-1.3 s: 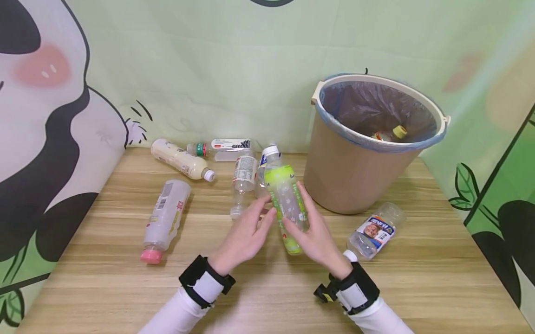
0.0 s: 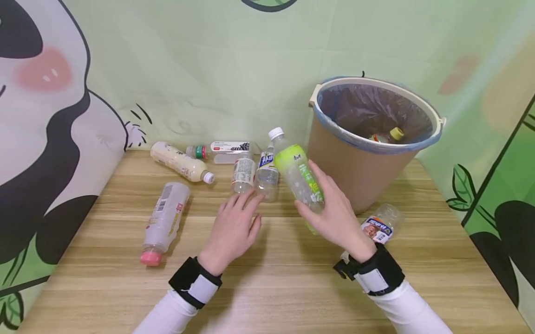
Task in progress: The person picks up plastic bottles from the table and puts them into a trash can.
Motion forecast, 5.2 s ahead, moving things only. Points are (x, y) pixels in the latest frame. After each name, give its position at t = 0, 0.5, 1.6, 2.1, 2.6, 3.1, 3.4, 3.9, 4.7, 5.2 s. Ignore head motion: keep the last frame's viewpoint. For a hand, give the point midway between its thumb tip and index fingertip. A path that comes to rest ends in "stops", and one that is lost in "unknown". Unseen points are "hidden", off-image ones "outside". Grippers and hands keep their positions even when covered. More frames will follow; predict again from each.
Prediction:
green-label bottle with white cap: (298, 178) (306, 135) (380, 74) (331, 120) (331, 120) (331, 120) (331, 120) (331, 120) hidden hidden
clear bottle with blue and orange portrait label: (379, 228) (379, 228) (379, 228) (379, 228) (379, 228) (379, 228) (379, 228) (379, 228) (379, 228) (365, 238)
left hand: (260, 202) (260, 202) (259, 206) (260, 207) (258, 206) (257, 205) (258, 208) (268, 218) (274, 225) (272, 226)
right hand: (298, 181) (308, 147) (370, 85) (369, 91) (358, 104) (330, 145) (312, 174) (303, 198) (332, 224) (354, 238)

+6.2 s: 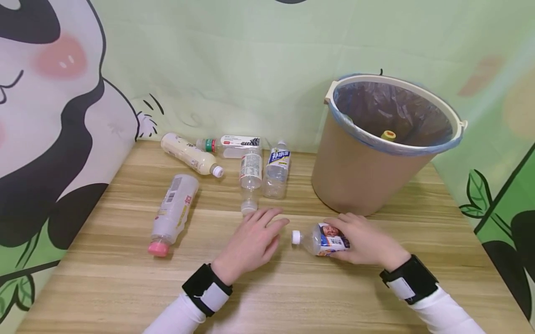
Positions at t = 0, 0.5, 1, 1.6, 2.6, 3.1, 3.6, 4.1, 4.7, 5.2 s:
clear bottle with blue and orange portrait label: (329, 238) (306, 231) (306, 236) (306, 238) (313, 215) (318, 202) (324, 179) (332, 134) (361, 86) (396, 65)
left hand: (279, 224) (278, 221) (278, 222) (278, 221) (276, 214) (278, 212) (282, 213) (299, 210) stops
right hand: (319, 233) (298, 225) (301, 236) (302, 231) (305, 207) (304, 193) (307, 173) (318, 136) (354, 90) (388, 73)

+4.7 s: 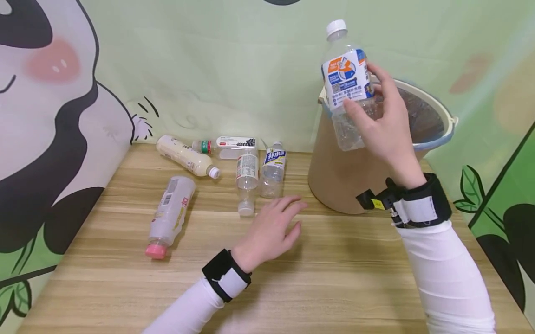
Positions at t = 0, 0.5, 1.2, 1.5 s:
clear bottle with blue and orange portrait label: (349, 85) (384, 64) (376, 81) (376, 89)
right hand: (346, 89) (378, 72) (370, 86) (375, 86)

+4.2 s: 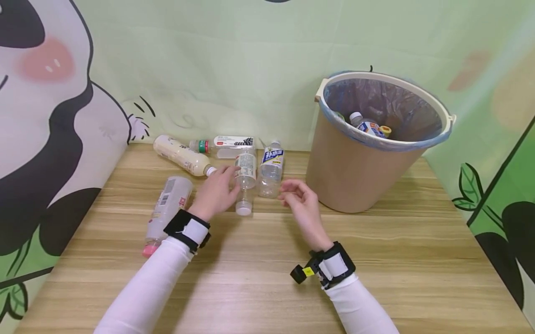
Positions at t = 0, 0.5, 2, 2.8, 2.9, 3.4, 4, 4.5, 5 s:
clear bottle with white and red label: (246, 178) (246, 179) (243, 178) (236, 191) (237, 188) (246, 184) (248, 185) (255, 191) (269, 195)
left hand: (239, 174) (247, 160) (245, 168) (239, 179) (240, 177) (250, 169) (254, 170) (256, 172) (256, 174)

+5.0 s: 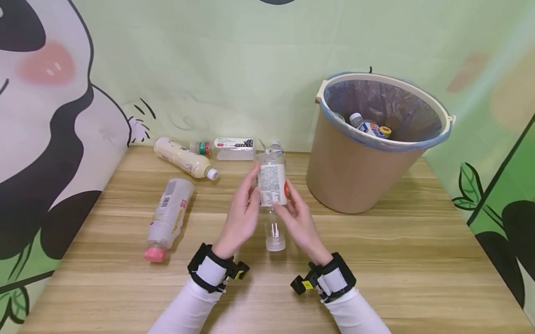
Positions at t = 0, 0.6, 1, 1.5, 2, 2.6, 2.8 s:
clear bottle with white and red label: (273, 196) (281, 196) (283, 194) (287, 189) (301, 164) (340, 90) (361, 68)
left hand: (257, 175) (262, 179) (261, 178) (261, 176) (263, 177) (269, 180) (269, 181)
right hand: (275, 187) (280, 186) (283, 183) (287, 176) (298, 151) (341, 81) (364, 63)

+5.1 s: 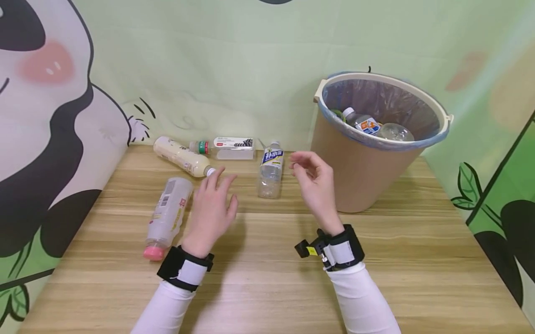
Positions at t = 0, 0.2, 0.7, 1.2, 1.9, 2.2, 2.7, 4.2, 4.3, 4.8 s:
frosted bottle with pink cap: (168, 216) (168, 216) (168, 216) (174, 208) (177, 210) (188, 210) (202, 210) (246, 196) (250, 198) (256, 198)
left hand: (235, 184) (222, 183) (189, 182) (179, 187) (188, 201) (197, 203) (210, 203) (244, 184) (245, 185) (249, 183)
right hand: (289, 161) (281, 171) (270, 185) (270, 186) (271, 186) (270, 186) (270, 185) (266, 184) stops

